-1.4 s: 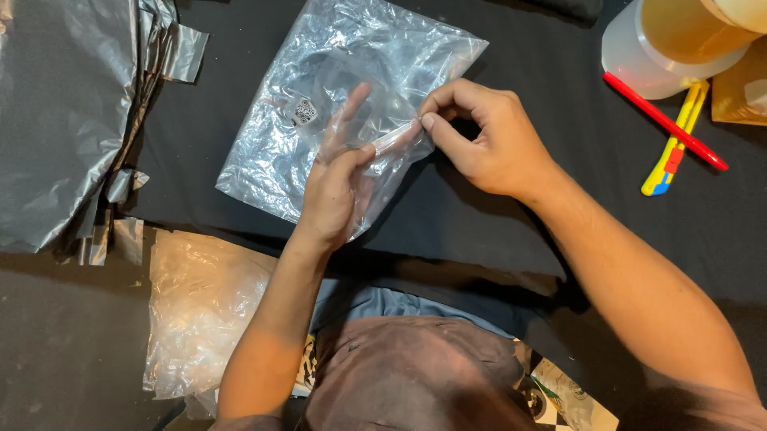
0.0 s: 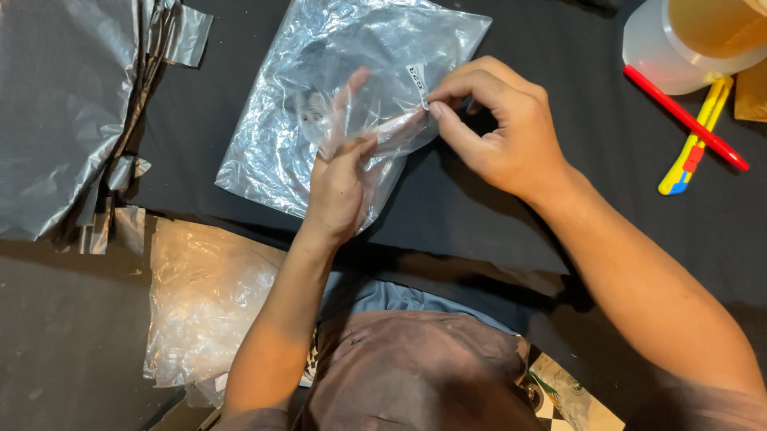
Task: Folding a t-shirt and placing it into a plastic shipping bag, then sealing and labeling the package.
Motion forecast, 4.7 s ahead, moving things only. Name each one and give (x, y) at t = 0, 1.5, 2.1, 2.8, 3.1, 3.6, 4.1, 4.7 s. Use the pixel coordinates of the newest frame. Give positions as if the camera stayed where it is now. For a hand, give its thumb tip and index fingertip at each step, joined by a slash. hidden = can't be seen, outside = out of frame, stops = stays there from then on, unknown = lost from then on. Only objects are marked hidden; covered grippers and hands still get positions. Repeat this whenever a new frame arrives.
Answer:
clear plastic bag: (348, 102) (350, 102) (357, 105) (363, 119) (343, 120) (369, 111) (376, 105) (365, 93)
left hand: (373, 138)/(363, 75) (376, 141)/(364, 73) (343, 140)/(369, 75) (424, 228)/(465, 171) (409, 224)/(446, 169) (473, 263)/(469, 147) (371, 118)/(344, 55) (392, 27)/outside
right hand: (436, 105)/(435, 103) (441, 110)/(439, 112) (449, 81)/outside (482, 94)/outside (453, 46)/(469, 27) outside (481, 136)/(472, 87) (471, 126)/(467, 84)

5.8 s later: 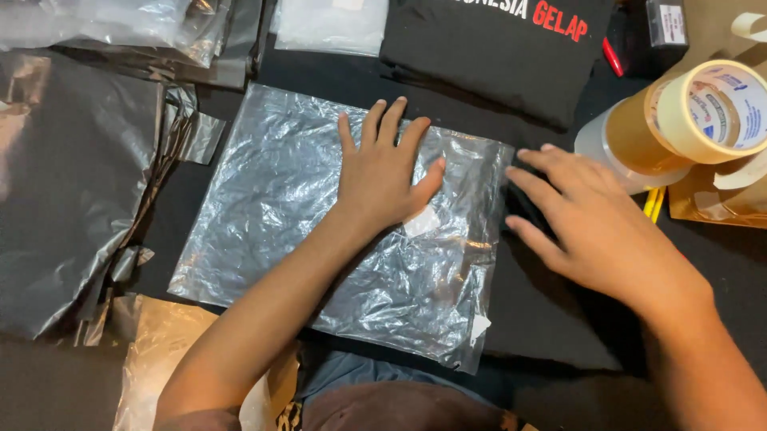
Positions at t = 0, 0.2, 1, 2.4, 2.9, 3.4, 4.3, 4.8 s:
black "INDONESIA GELAP" t-shirt: (494, 48) (494, 48) (494, 48) (495, 28) (457, 49) (450, 48) (441, 69) (407, 51)
left hand: (439, 162)/(425, 124) (430, 165)/(425, 119) (425, 108)/(413, 99) (398, 33)/(392, 13) (352, 17)/(343, 12) (350, 12)/outside (339, 30)/(355, 24) (369, 47)/(396, 29)
right hand: (513, 227)/(510, 172) (376, 220)/(379, 154) (440, 235)/(450, 161) (569, 85)/(548, 52) (469, 139)/(459, 89) (524, 121)/(490, 96) (527, 135)/(491, 98) (476, 11)/outside

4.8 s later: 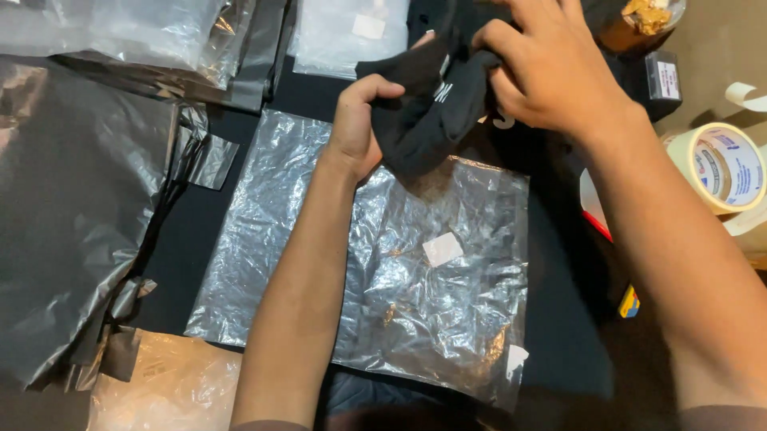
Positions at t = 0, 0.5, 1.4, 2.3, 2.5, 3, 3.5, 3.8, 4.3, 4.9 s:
clear plastic bag: (374, 257) (352, 243) (338, 239) (365, 254) (365, 246) (348, 227) (348, 216) (363, 227) (371, 233) (365, 227)
black "INDONESIA GELAP" t-shirt: (437, 96) (422, 89) (534, 109) (533, 150) (534, 158) (567, 231) (559, 284) (535, 285) (519, 257) (483, 230)
left hand: (400, 89)/(423, 72) (400, 71)/(426, 26) (510, 151)/(476, 154) (499, 297)/(474, 236) (490, 289)/(477, 236) (466, 255)/(453, 249) (418, 218)/(430, 222) (442, 241)/(452, 241) (454, 250)/(468, 235) (480, 251)/(490, 237)
right hand: (505, 64)/(488, 40) (491, 44)/(499, 40) (541, 75)/(576, 78) (520, 133)/(557, 118) (522, 140)/(557, 128) (581, 218)/(598, 203) (590, 307)/(593, 286) (577, 308)/(570, 279) (540, 291)/(544, 260) (497, 256)/(500, 230)

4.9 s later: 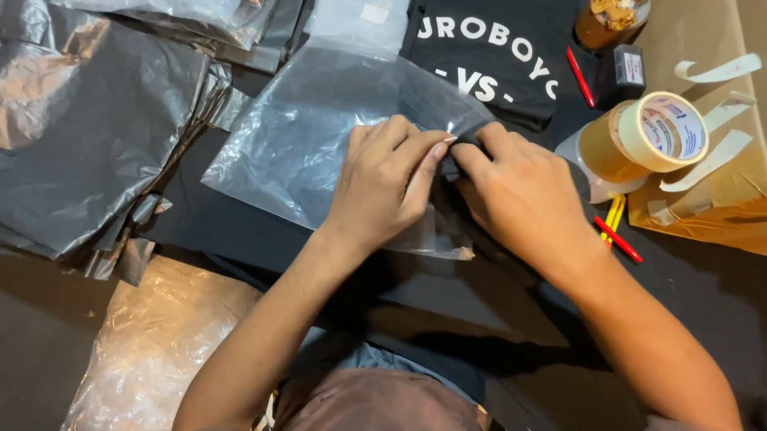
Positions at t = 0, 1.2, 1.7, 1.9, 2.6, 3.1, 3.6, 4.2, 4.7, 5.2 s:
clear plastic bag: (354, 150) (311, 103) (384, 150) (381, 170) (353, 136) (302, 122) (311, 122) (328, 112) (317, 123) (319, 134)
black "INDONESIA GELAP" t-shirt: (449, 150) (332, 110) (380, 141) (388, 155) (342, 114) (283, 105) (291, 107) (295, 103) (267, 118) (286, 130)
left hand: (439, 147)/(449, 140) (449, 152)/(455, 144) (495, 174)/(496, 157) (515, 194)/(516, 180) (324, 153)/(292, 101) (304, 172)/(264, 130) (304, 194)/(291, 176) (367, 204)/(366, 199) (361, 212)/(369, 183) (357, 227)/(377, 212)
right hand: (463, 177)/(465, 154) (392, 157)/(379, 121) (445, 171)/(433, 155) (451, 177)/(436, 156) (404, 170)/(403, 160) (359, 150)/(357, 124) (374, 127)/(376, 118) (323, 116)/(342, 93) (354, 160)/(340, 134) (332, 219)/(312, 182)

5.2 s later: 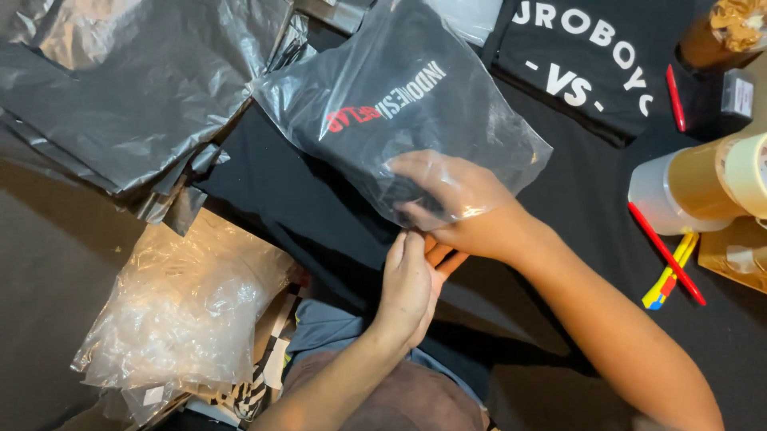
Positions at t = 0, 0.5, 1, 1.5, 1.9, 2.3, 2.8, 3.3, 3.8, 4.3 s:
clear plastic bag: (401, 114) (405, 116) (401, 120) (425, 139) (427, 141) (430, 148) (435, 147) (453, 124) (465, 134) (465, 140)
black "INDONESIA GELAP" t-shirt: (401, 108) (403, 112) (393, 108) (423, 129) (446, 127) (430, 128) (436, 128) (452, 100) (463, 113) (463, 119)
left hand: (420, 218)/(439, 206) (442, 233)/(453, 221) (457, 256)/(448, 222) (466, 303)/(453, 260) (444, 190)/(458, 169) (440, 139)/(426, 106) (479, 187)/(471, 148) (467, 163)/(473, 120) (450, 213)/(476, 191) (443, 266)/(445, 261)
right hand: (401, 207)/(387, 164) (422, 224)/(401, 147) (442, 190)/(384, 121) (459, 230)/(453, 152) (525, 198)/(530, 155) (558, 216)/(560, 189) (570, 216)/(569, 205) (586, 195)/(591, 174) (555, 224)/(554, 202) (470, 259)/(467, 255)

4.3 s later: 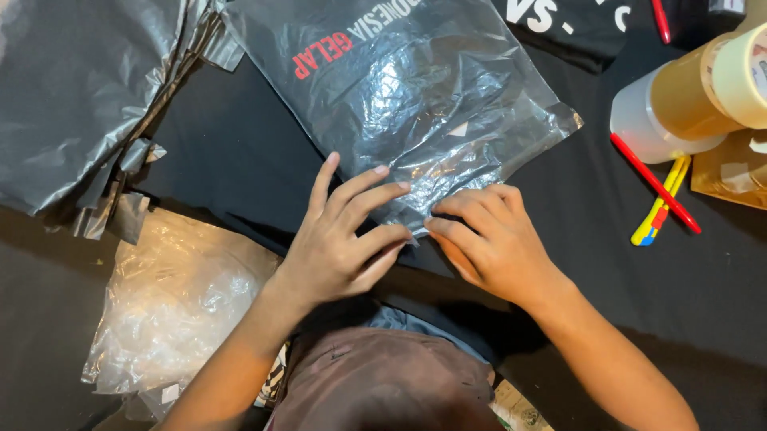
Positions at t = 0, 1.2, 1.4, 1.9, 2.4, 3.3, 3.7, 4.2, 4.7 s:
clear plastic bag: (407, 96) (401, 108) (404, 123) (396, 171) (401, 165) (400, 165) (414, 132) (428, 88) (424, 86)
black "INDONESIA GELAP" t-shirt: (395, 72) (386, 74) (398, 83) (406, 139) (407, 131) (408, 132) (422, 97) (433, 46) (430, 47)
left hand: (404, 239)/(404, 234) (367, 112)/(353, 65) (367, 125)/(358, 74) (390, 74)/(398, 29) (420, 92)/(419, 28) (357, 25)/outside outside (428, 108)/(436, 48) (284, 78)/(323, 59)
right hand: (433, 227)/(429, 223) (509, 65)/(513, 55) (515, 126)/(519, 117) (492, 113)/(501, 55) (418, 108)/(433, 40) (523, 59)/(582, 26) (559, 23)/outside (431, 125)/(433, 59) (540, 124)/(500, 102)

